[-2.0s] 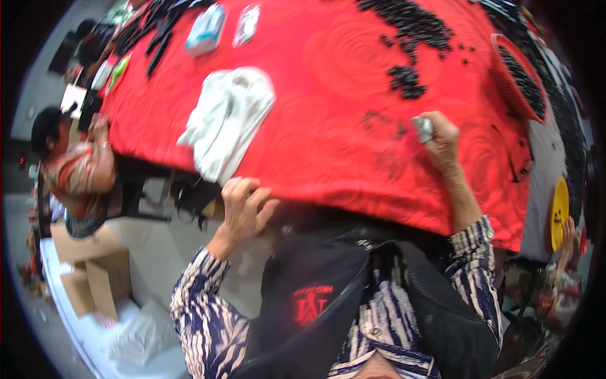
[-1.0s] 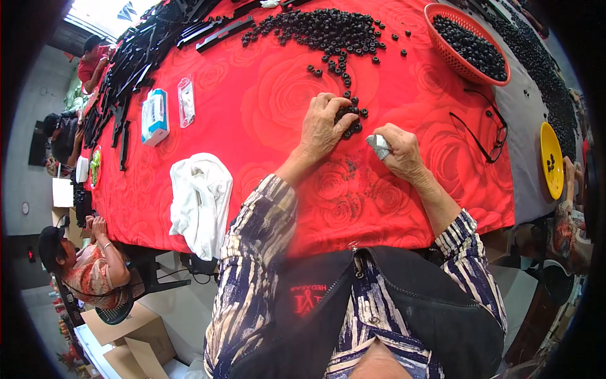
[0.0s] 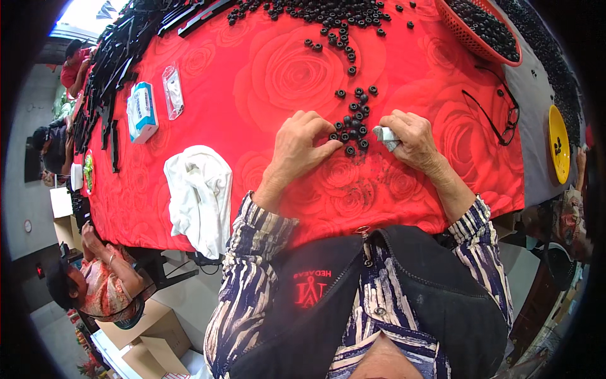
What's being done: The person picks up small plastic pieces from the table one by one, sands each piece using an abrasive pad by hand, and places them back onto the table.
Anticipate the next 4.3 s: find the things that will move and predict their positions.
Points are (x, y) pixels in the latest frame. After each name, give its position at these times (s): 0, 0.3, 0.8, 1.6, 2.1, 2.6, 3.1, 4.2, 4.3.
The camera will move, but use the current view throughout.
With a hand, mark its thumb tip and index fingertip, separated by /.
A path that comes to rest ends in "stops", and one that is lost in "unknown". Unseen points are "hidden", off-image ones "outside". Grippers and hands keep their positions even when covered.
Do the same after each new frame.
small metal scraping blade: (381, 133) (396, 135) (370, 141) (380, 175) (381, 189) (385, 194) (374, 139) (365, 143) (364, 143)
small round black plastic piece: (333, 137) (339, 132) (340, 126) (362, 154) (361, 160) (363, 159) (356, 152) stops
left hand: (335, 145)/(329, 130) (340, 140)/(343, 127) (335, 128)/(345, 112) (355, 152)/(362, 153) (354, 158)/(364, 159) (356, 159)/(365, 158) (348, 152)/(358, 149) stops
right hand: (385, 135)/(384, 126) (383, 135)/(384, 125) (361, 145)/(354, 128) (360, 166)/(360, 138) (366, 171)/(363, 149) (369, 169)/(366, 151) (369, 158)/(367, 137) (370, 152)/(366, 138) (370, 153)/(365, 139)

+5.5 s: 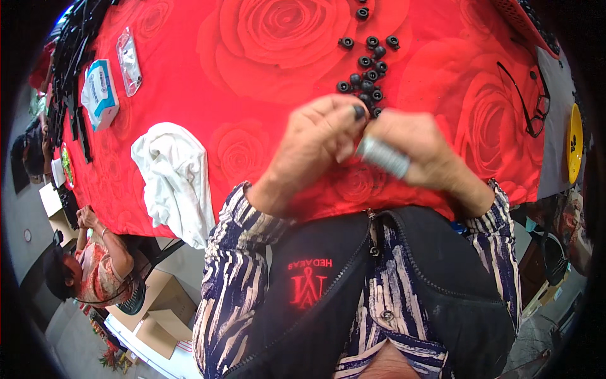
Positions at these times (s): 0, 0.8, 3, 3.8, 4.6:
small metal scraping blade: (365, 147) (397, 170) (380, 119) (388, 150) (404, 152)
small round black plastic piece: (358, 112) (377, 133) (371, 131) (379, 135) (382, 140)
left hand: (344, 107)/(357, 104) (365, 128)/(379, 130) (360, 125)/(372, 123) (365, 124)/(380, 127) (369, 129)/(380, 137)
right hand: (372, 156)/(369, 138) (380, 152)/(385, 126) (388, 134)/(384, 113) (381, 150)/(381, 117) (377, 157)/(384, 128)

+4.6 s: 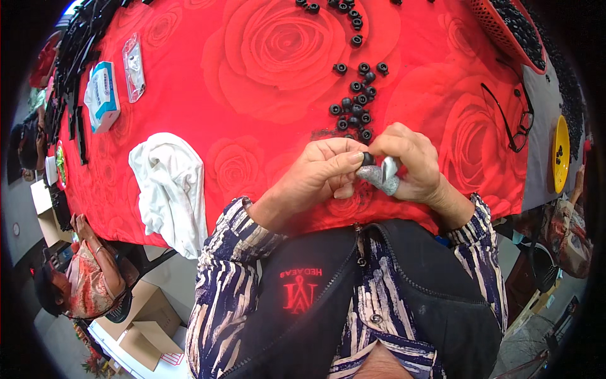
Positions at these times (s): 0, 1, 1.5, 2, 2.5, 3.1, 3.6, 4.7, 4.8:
small metal scraping blade: (388, 169) (388, 166) (387, 178) (387, 186) (395, 190) (370, 138) (367, 139) (366, 153) (359, 184)
small round black plastic piece: (367, 158) (369, 160) (368, 161) (367, 165) (363, 151) (364, 148) (360, 147) (358, 142) (346, 130)
left hand: (355, 147)/(366, 155) (356, 152)/(362, 174) (354, 152)/(363, 163) (357, 159)/(366, 167) (355, 151)/(368, 153) (353, 148)/(365, 145) (349, 143)/(361, 141) (346, 140)/(356, 140) (338, 132)/(350, 131)
right hand: (363, 173)/(370, 147) (366, 175)/(371, 154) (365, 177)/(369, 150) (368, 180)/(365, 152) (374, 173)/(377, 149) (373, 159)/(370, 130) (371, 159)/(368, 134) (370, 165)/(369, 147) (366, 184)/(365, 164)

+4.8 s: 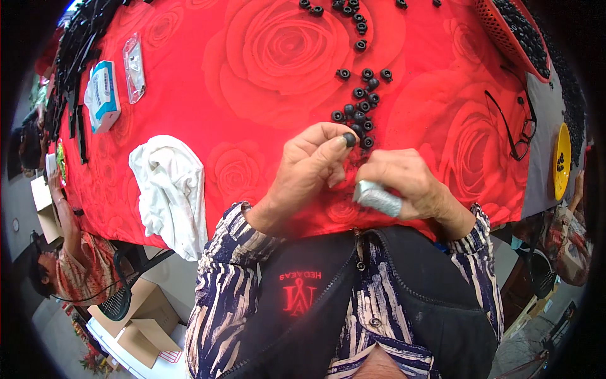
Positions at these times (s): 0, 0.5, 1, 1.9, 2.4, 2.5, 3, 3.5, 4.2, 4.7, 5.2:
small metal scraping blade: (360, 191) (392, 195) (385, 155) (384, 176) (391, 190) (387, 193) (402, 185) (399, 198) (392, 205) (378, 141) (376, 144)
small round black plastic piece: (348, 139) (369, 166) (264, 111) (269, 116) stops
small round black plastic piece: (337, 116) (337, 116) (337, 116) (369, 143) (376, 160) (371, 162) (374, 175) (374, 188) (370, 166) (366, 156) (367, 158)
left hand: (340, 139)/(352, 138) (358, 163)/(368, 168) (272, 109)/(265, 103) (359, 148)/(369, 141) (366, 161)/(373, 160) (364, 160)/(371, 160) (361, 171)/(367, 170) (363, 183)/(370, 185) (362, 165)/(373, 161) (357, 157)/(369, 151) (357, 156)/(369, 151)
right hand: (367, 192)/(367, 172) (371, 179)/(376, 161) (371, 148)/(381, 140) (367, 166)/(377, 140) (372, 173)/(381, 146) (370, 175)/(377, 148) (370, 186)/(375, 164) (371, 199)/(369, 175) (376, 180)/(378, 160) (382, 159)/(378, 132) (380, 162)/(378, 136)

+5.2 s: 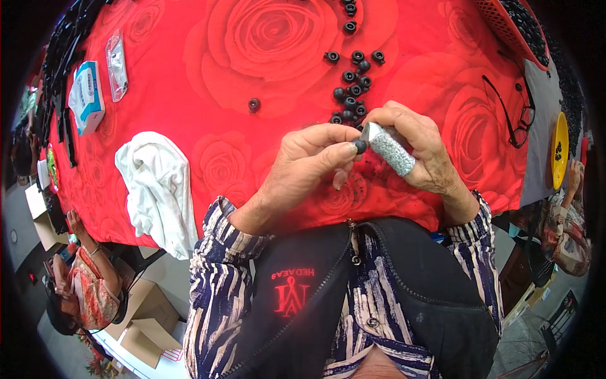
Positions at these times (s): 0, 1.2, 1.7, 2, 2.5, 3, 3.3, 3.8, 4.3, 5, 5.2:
small metal scraping blade: (369, 132) (359, 170) (385, 184) (382, 179) (364, 129) (365, 131) (366, 128) (382, 128) (371, 110) (384, 131) (376, 134)
small round black plastic piece: (360, 146) (344, 126) (364, 149) (358, 144) (357, 142) (358, 142) (358, 141) (353, 142) (307, 118) (250, 93) (250, 93)
small round black plastic piece: (336, 120) (336, 120) (336, 120) (336, 120) (336, 120) (336, 120) (336, 120) (336, 120) (336, 120) (348, 134) (353, 138)
left hand: (349, 144)/(362, 139) (332, 122)/(346, 122) (350, 142)/(365, 145) (347, 138)/(360, 140) (344, 137)/(356, 136) (345, 136)/(358, 135) (346, 136)/(359, 135) (343, 139)/(347, 135) (278, 93)/(281, 79) (333, 128)/(352, 121) (338, 136)/(356, 126)
right hand: (374, 150)/(371, 122) (364, 182)/(360, 160) (367, 164)/(371, 139) (362, 160)/(368, 138) (372, 144)/(366, 125) (373, 142)/(368, 124) (373, 143)/(368, 125) (379, 144)/(378, 120) (372, 126)/(369, 108) (370, 145)/(372, 117) (367, 149)/(364, 123)

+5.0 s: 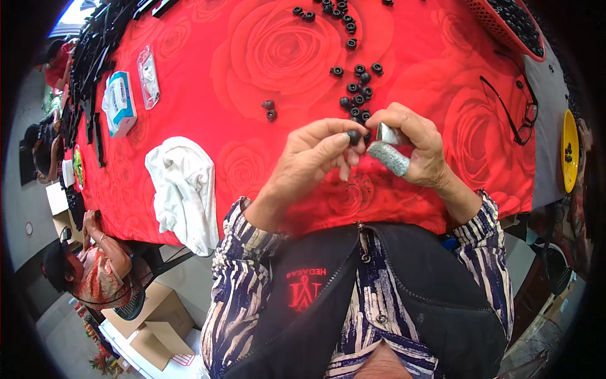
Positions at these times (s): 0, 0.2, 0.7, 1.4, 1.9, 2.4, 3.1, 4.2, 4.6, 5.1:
small metal scraping blade: (385, 134) (379, 137) (381, 150) (384, 176) (392, 157) (370, 137) (370, 142) (376, 163) (382, 131) (369, 138)
small round black plastic piece: (353, 137) (359, 141) (366, 153) (370, 162) (364, 154) (362, 150) (364, 152) (366, 149) (359, 145) (363, 149)
left hand: (339, 132)/(357, 126) (345, 140)/(362, 131) (353, 147)/(367, 149) (362, 159)/(374, 160) (356, 153)/(369, 153) (352, 149)/(365, 145) (355, 148)/(368, 147) (353, 145)/(366, 148) (348, 142)/(360, 142) (353, 145)/(366, 145)
right hand: (374, 147)/(374, 121) (373, 152)/(367, 127) (370, 164)/(364, 141) (374, 173)/(366, 150) (376, 176)/(371, 139) (375, 155)/(370, 127) (378, 157)/(371, 132) (368, 163)/(364, 137) (378, 148)/(374, 124) (375, 148)/(371, 132)

